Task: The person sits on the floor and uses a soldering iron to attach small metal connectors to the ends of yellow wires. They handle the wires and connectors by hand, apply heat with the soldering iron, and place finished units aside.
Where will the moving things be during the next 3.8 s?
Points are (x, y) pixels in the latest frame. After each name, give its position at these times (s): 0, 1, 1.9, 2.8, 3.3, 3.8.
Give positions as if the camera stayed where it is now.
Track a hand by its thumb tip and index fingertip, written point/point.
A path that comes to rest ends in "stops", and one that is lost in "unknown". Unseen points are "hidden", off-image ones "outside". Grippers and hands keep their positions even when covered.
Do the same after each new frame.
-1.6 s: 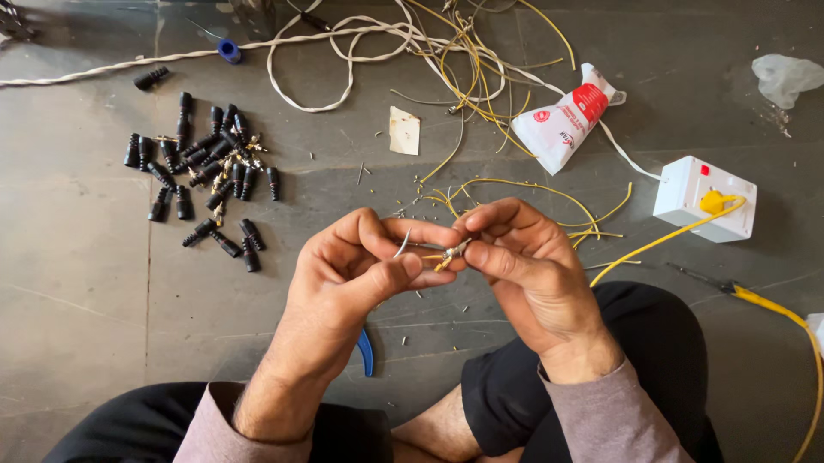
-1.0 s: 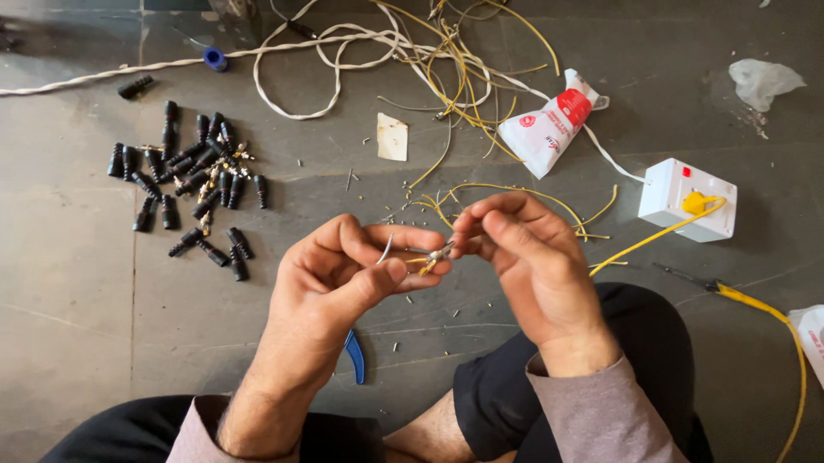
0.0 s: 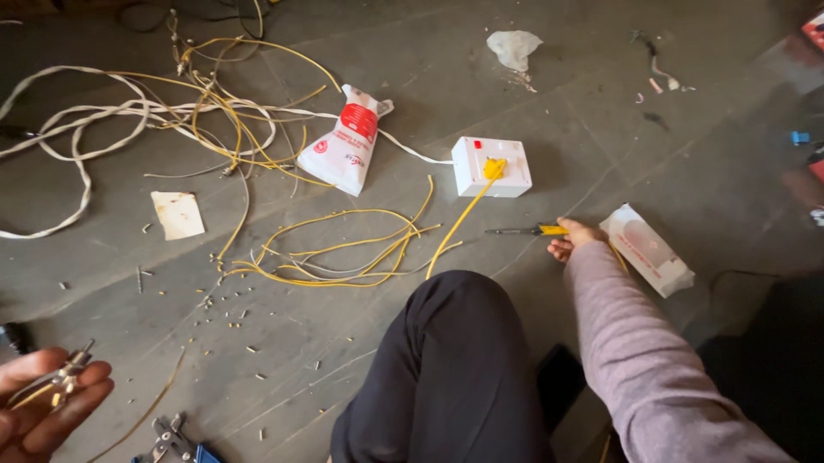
yellow soldering iron: (551, 230) (320, 220) (235, 238) stops
yellow and grey wire with metal connector: (45, 385) outside outside outside outside outside
left hand: (20, 397)/(57, 361) outside outside outside outside outside
right hand: (554, 212)/(561, 233) (343, 215)/(329, 225) (230, 228)/(233, 236) (225, 230)/(229, 225) stops

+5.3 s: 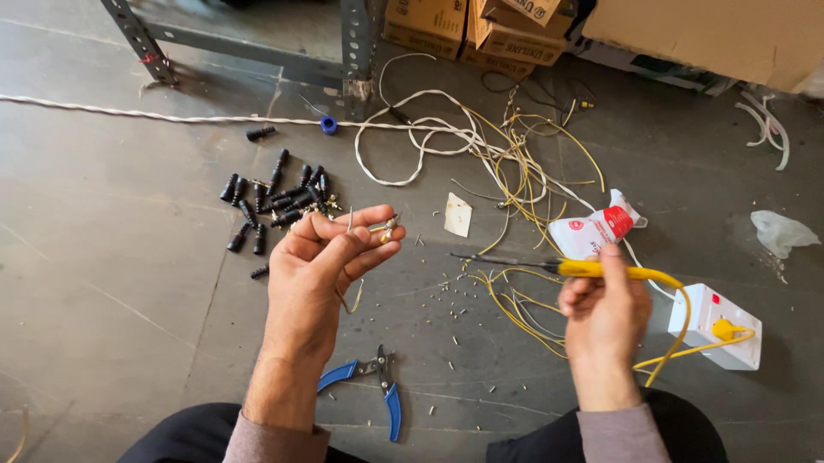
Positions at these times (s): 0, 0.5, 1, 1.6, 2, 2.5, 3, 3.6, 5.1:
yellow soldering iron: (577, 268) (626, 279) (652, 301) (607, 327) (602, 326) (598, 337) (599, 338) (603, 337) (609, 333)
yellow and grey wire with metal connector: (379, 228) (397, 235) (416, 248) stops
left hand: (354, 228)/(349, 239) (374, 233)/(366, 246) (394, 246)/(387, 256) (392, 246)/(384, 254) (395, 244)/(387, 253) (395, 248)/(389, 254) (397, 249)/(389, 254) (395, 247)/(389, 253) (402, 245)/(388, 253)
right hand: (615, 249)/(596, 264) (671, 258)/(646, 275) (729, 305)/(673, 324) (685, 363)/(673, 344) (677, 365)/(671, 352) (676, 388)/(649, 362) (679, 393)/(637, 370) (680, 388)/(679, 364) (692, 387)/(678, 364)

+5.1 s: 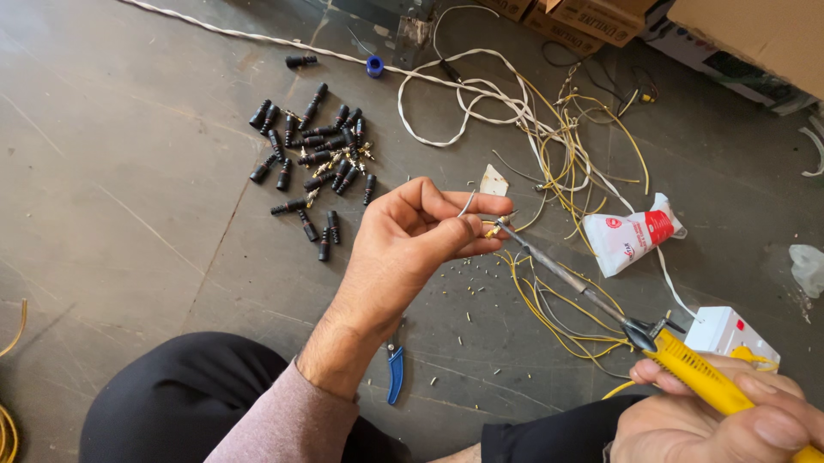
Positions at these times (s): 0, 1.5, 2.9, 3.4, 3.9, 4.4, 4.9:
yellow soldering iron: (669, 351) (694, 358) (679, 351) stops
right hand: (767, 429)/(742, 397) (801, 449)/(742, 396) (774, 434)/(738, 398) (780, 434)/(741, 398) (779, 431)/(740, 399) (791, 444)/(725, 405) (779, 439)/(738, 400)

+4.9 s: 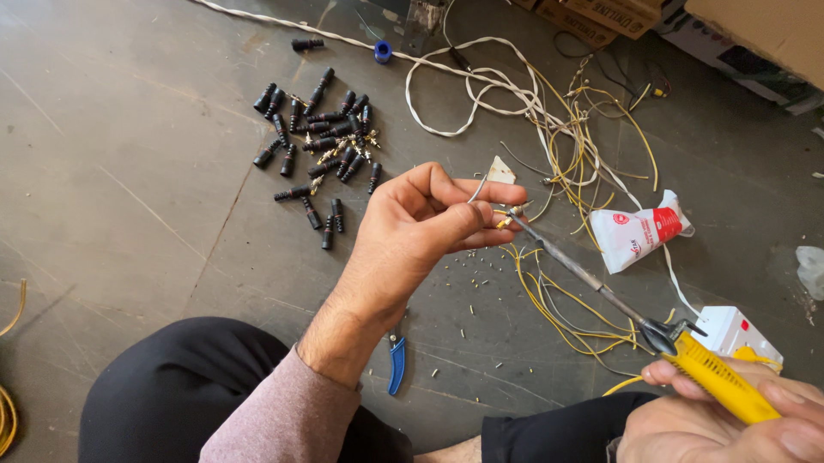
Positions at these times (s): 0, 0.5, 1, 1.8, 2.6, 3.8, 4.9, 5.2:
yellow soldering iron: (686, 352) (689, 359) (689, 358) (690, 358) (690, 354) (736, 369) (746, 269) (671, 270)
yellow and grey wire with metal connector: (501, 212) (502, 214) (501, 213) (502, 214) (503, 215) (496, 214) (590, 298) (596, 313)
left hand: (476, 208)/(463, 212) (478, 207)/(467, 216) (476, 208)/(465, 213) (477, 208)/(465, 213) (479, 209)/(464, 214) (474, 207)/(456, 211) (562, 293)/(537, 290) (581, 307)/(558, 296)
right hand: (785, 444)/(743, 404) (799, 450)/(738, 411) (799, 443)/(737, 416) (794, 445)/(742, 413) (788, 445)/(744, 409) (792, 440)/(754, 389) (753, 353)/(768, 325) (653, 350)/(696, 341)

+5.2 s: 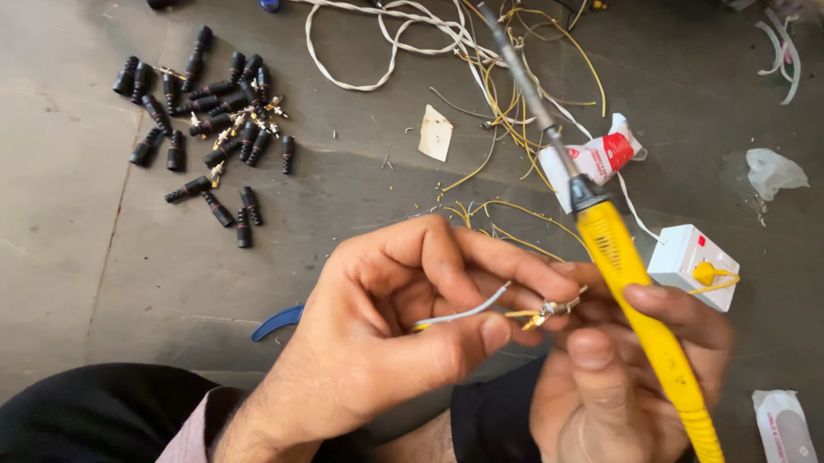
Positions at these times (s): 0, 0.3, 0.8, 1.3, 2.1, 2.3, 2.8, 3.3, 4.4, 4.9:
yellow soldering iron: (605, 238) (617, 244) (630, 252) (622, 252) (615, 285) (608, 275) (652, 271) (714, 268) (430, 183) (411, 193)
yellow and grey wire with metal connector: (521, 314) (540, 310) (557, 329) (555, 327) (552, 364) (546, 342) (586, 349) (556, 351) (382, 220) (383, 229)
left hand: (493, 325)/(461, 319) (512, 329)/(492, 319) (527, 343)/(519, 326) (529, 341)/(533, 314) (527, 371)/(523, 358) (538, 353)/(523, 334) (562, 394)/(571, 372) (548, 362)/(526, 336) (373, 221)/(370, 216) (369, 231)/(369, 228)
right hand: (591, 338)/(638, 315) (598, 337)/(643, 326) (621, 350)/(657, 337) (614, 350)/(649, 344) (658, 352)/(565, 342) (638, 346)/(583, 305) (635, 339)/(669, 311) (664, 316)/(694, 289) (404, 232)/(414, 200) (395, 241)/(399, 209)

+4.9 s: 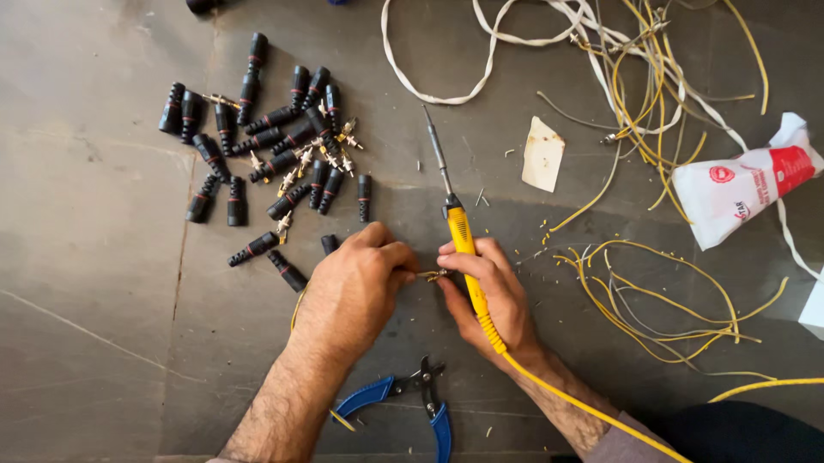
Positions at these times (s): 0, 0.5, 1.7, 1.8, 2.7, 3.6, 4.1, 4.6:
yellow soldering iron: (461, 231) (461, 233) (456, 233) (461, 230) (635, 244) (599, 246) (594, 246) (593, 245)
left hand: (410, 274)/(410, 270) (413, 277)/(411, 271) (409, 277)/(401, 278) (408, 277)/(402, 278) (400, 280)/(395, 283) stops
right hand: (440, 284)/(447, 258) (443, 278)/(446, 256) (441, 277)/(442, 255) (441, 275)/(447, 253) (677, 246)/(655, 244) (636, 237)/(636, 237) (631, 236)/(629, 238) (629, 233)/(626, 236)

